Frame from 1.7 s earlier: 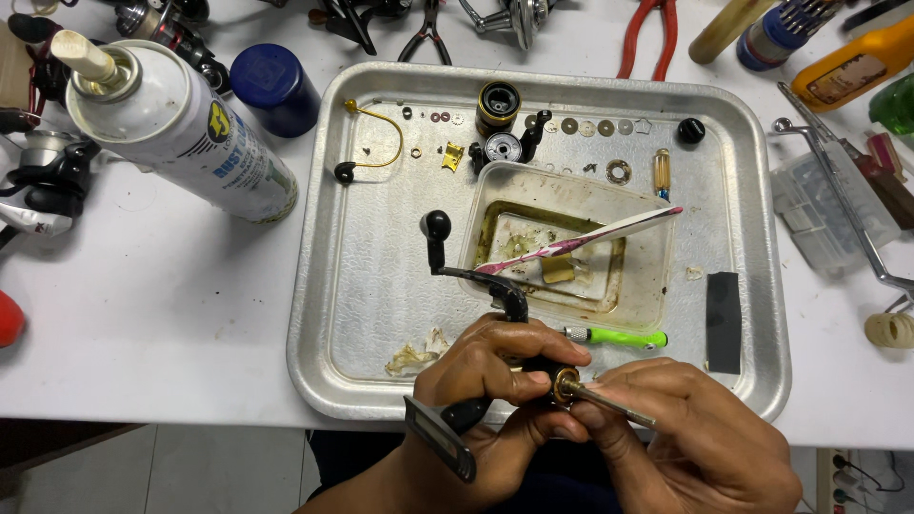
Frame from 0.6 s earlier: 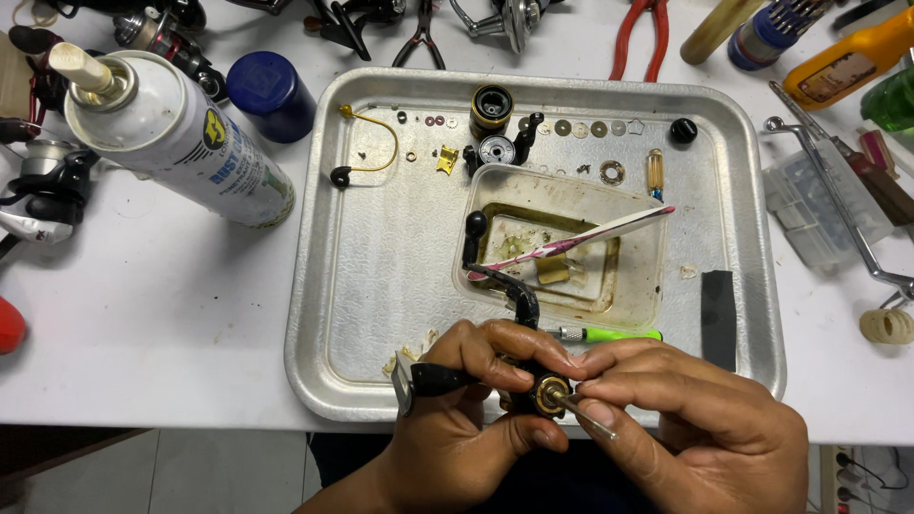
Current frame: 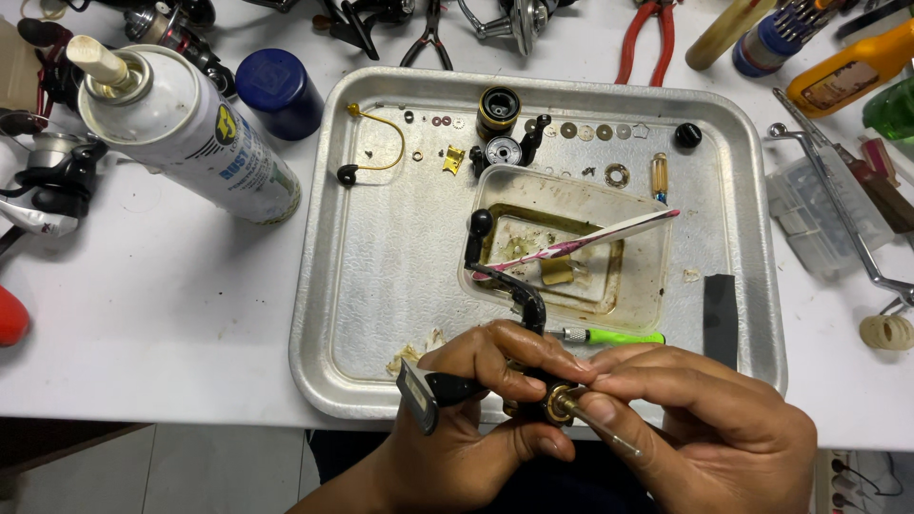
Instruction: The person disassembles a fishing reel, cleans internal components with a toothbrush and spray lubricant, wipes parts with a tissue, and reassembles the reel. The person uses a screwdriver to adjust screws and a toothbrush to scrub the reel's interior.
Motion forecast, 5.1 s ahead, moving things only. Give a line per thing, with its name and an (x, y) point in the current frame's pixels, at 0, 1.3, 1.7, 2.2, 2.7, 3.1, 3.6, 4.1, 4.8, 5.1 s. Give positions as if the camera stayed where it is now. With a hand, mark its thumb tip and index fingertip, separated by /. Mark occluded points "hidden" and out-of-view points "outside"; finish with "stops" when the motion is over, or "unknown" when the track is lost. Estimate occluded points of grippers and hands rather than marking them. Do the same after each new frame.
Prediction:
black spinning reel body with crank handle: (540, 398) (540, 421) (539, 426) (547, 429) (491, 379) (420, 333) (394, 348) (442, 371) (496, 385) (492, 383)
crumpled stained tissue: (411, 354) (411, 354) (411, 354) (411, 354) (411, 354) (411, 354) (443, 355) (476, 356) (554, 335) (536, 356)
metal tweezers: hidden hidden hidden hidden hidden (693, 292) (691, 333) stops
left hand: (574, 445)/(532, 398) (568, 463)/(541, 426) (572, 471)/(556, 429) (573, 478)/(560, 431) (528, 411)/(484, 375) (456, 359)/(409, 326) (414, 379)/(372, 327) (481, 415)/(452, 345) (511, 389)/(487, 396) (527, 396)/(480, 401)
right hand: (582, 405)/(592, 386) (617, 445)/(580, 420) (633, 456)/(578, 429) (610, 434)/(587, 416) (643, 358)/(639, 331) (698, 307)/(692, 277) (456, 380)/(459, 364) (528, 452)/(504, 375) (545, 357)/(559, 340) (565, 388)/(584, 377)

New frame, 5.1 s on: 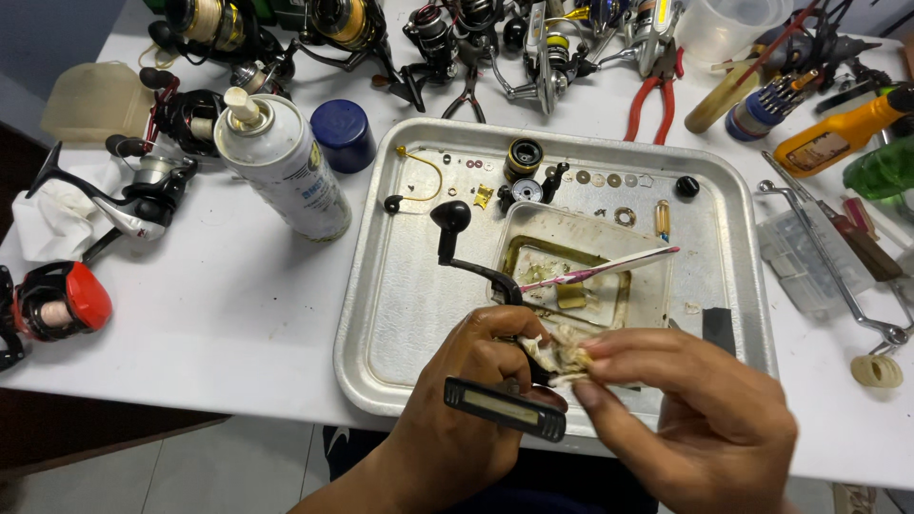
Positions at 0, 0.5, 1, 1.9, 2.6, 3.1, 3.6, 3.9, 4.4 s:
black spinning reel body with crank handle: (528, 368) (535, 355) (528, 360) (544, 362) (512, 363) (507, 369) (499, 350) (496, 327) (502, 339)
crumpled stained tissue: (563, 353) (582, 358) (591, 347) (595, 368) (600, 373) (552, 373) (563, 352) (570, 339) (583, 314)
left hand: (556, 382)/(519, 381) (554, 393)/(546, 403) (557, 387)/(499, 368) (551, 366)/(530, 379) (531, 395)/(474, 359) (522, 403)/(467, 366) (509, 380)/(462, 348) (504, 342)/(461, 321) (518, 368)/(476, 324)
right hand: (587, 380)/(603, 369) (574, 362)/(580, 354) (604, 379)/(613, 343) (587, 376)/(591, 367) (604, 384)/(604, 359) (564, 394)/(557, 362) (517, 383)/(517, 363) (504, 387)/(499, 363) (603, 355)/(608, 332)

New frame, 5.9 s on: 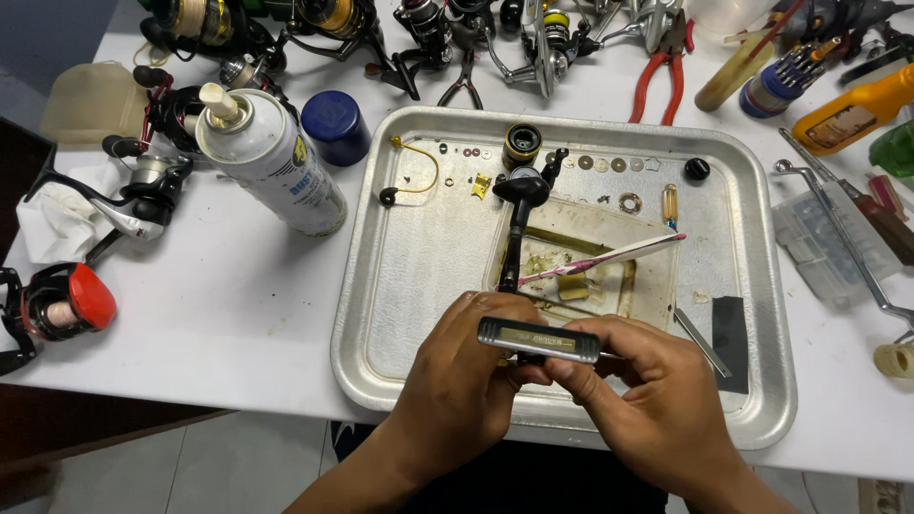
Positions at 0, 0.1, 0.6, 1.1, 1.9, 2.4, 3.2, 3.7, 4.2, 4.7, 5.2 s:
black spinning reel body with crank handle: (528, 351) (508, 349) (483, 347) (488, 342) (513, 355) (518, 347) (541, 358) (541, 340) (576, 366) (546, 347) (542, 364)
crumpled stained tissue: hidden (579, 353) hidden hidden (534, 368) (581, 337) (588, 370) (650, 345) (641, 363) (695, 333) (584, 365)
left hand: (540, 349)/(537, 332) (529, 345)/(514, 324) (481, 373)/(474, 317) (483, 363)/(476, 313) (523, 380)/(505, 338) (535, 369)/(514, 331) (560, 382)/(542, 337) (569, 375)/(551, 321) (565, 357)/(574, 349) (576, 372)/(548, 333) (565, 396)/(535, 347)
right hand: (552, 365)/(553, 339) (558, 367)/(562, 352) (524, 397)/(505, 371) (516, 385)/(500, 361) (544, 382)/(554, 356) (608, 343)/(607, 329) (580, 367)/(586, 353) (646, 386)/(646, 356) (598, 361)/(598, 349) (686, 338)/(699, 326) (585, 381)/(589, 354)

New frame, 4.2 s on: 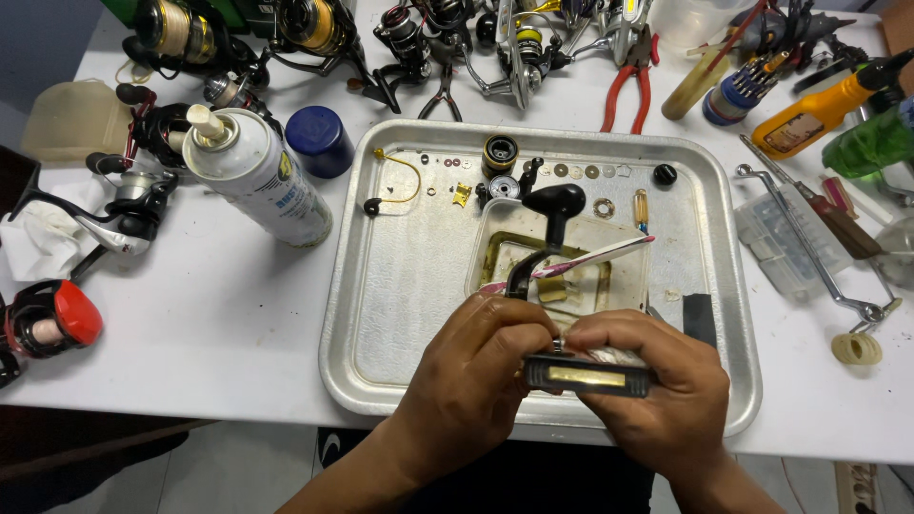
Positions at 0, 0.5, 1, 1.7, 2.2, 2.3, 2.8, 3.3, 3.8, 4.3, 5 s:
black spinning reel body with crank handle: (550, 360) (524, 344) (520, 360) (503, 353) (467, 335) (468, 339) (467, 348) (510, 368) (518, 353) stops
crumpled stained tissue: (607, 354) (653, 324) (555, 353) (578, 357) hidden hidden hidden hidden (416, 343) stops
left hand: (539, 351)/(548, 344) (553, 366)/(526, 331) (542, 389)/(514, 344) (512, 374)/(502, 325) (450, 342)/(458, 300) (451, 342)/(457, 305) (446, 339)/(455, 318) (486, 351)/(502, 331) (491, 343)/(496, 328) (492, 355)/(492, 336) (492, 359)/(495, 337)
right hand: (573, 355)/(573, 345) (653, 331)/(665, 320) (561, 375)/(563, 348) (574, 361)/(576, 343) (489, 389)/(462, 358) (473, 383)/(448, 363) (472, 392)/(468, 369) (540, 383)/(553, 364) (531, 375)/(562, 357) stops

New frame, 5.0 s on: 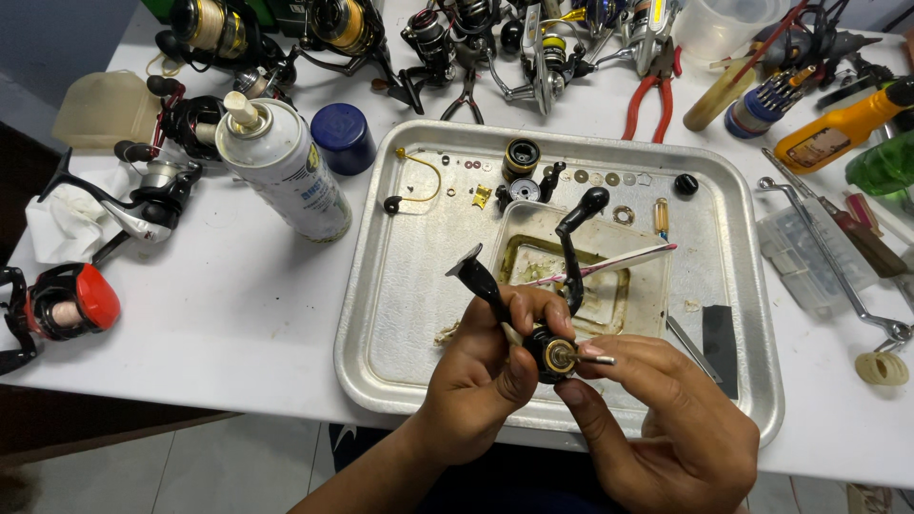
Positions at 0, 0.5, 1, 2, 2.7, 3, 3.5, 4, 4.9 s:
black spinning reel body with crank handle: (551, 356) (559, 343) (547, 345) (540, 350) (534, 342) (534, 342) (491, 322) (515, 337) (529, 336)
left hand: (525, 354)/(526, 334) (525, 352)/(548, 314) (532, 355)/(536, 319) (521, 351)/(520, 324) (515, 322)/(519, 312) (511, 314)/(535, 311) (464, 298)/(484, 289) (489, 286)/(525, 298) (499, 275)/(547, 292)
right hand: (564, 373)/(589, 358) (581, 367)/(608, 338) (561, 373)/(589, 338) (550, 375)/(575, 336) (538, 370)/(567, 331) (536, 377)/(574, 335) (695, 301)/(733, 272) (625, 321)/(641, 276) (600, 334)/(638, 303)

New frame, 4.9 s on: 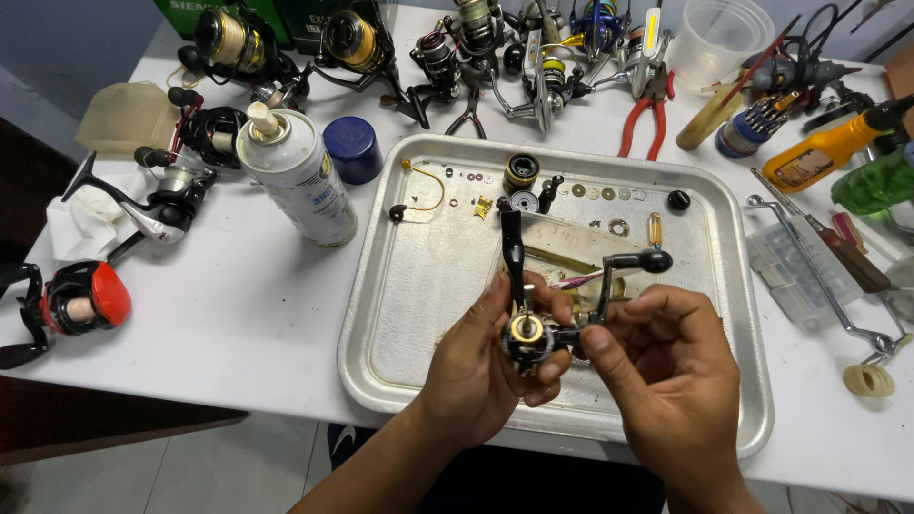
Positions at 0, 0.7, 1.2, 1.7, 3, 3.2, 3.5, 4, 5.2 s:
black spinning reel body with crank handle: (527, 338) (612, 308) (583, 333) (587, 381) (563, 354) (563, 352) stops
left hand: (499, 279)/(544, 296) (599, 420)/(634, 289) (568, 317)/(577, 278) (551, 378)/(589, 342) (520, 331)/(562, 319) (521, 327)/(562, 315) (521, 325)/(562, 312) (523, 322)/(562, 313) (521, 316)/(561, 309)
right hand: (594, 338)/(631, 309) (610, 336)/(614, 324) (605, 358)/(604, 328) (617, 391)/(586, 399) (596, 393)/(607, 344) (586, 387)/(605, 343) (588, 385)/(601, 335) (583, 381)/(606, 331) (583, 379)/(611, 337)

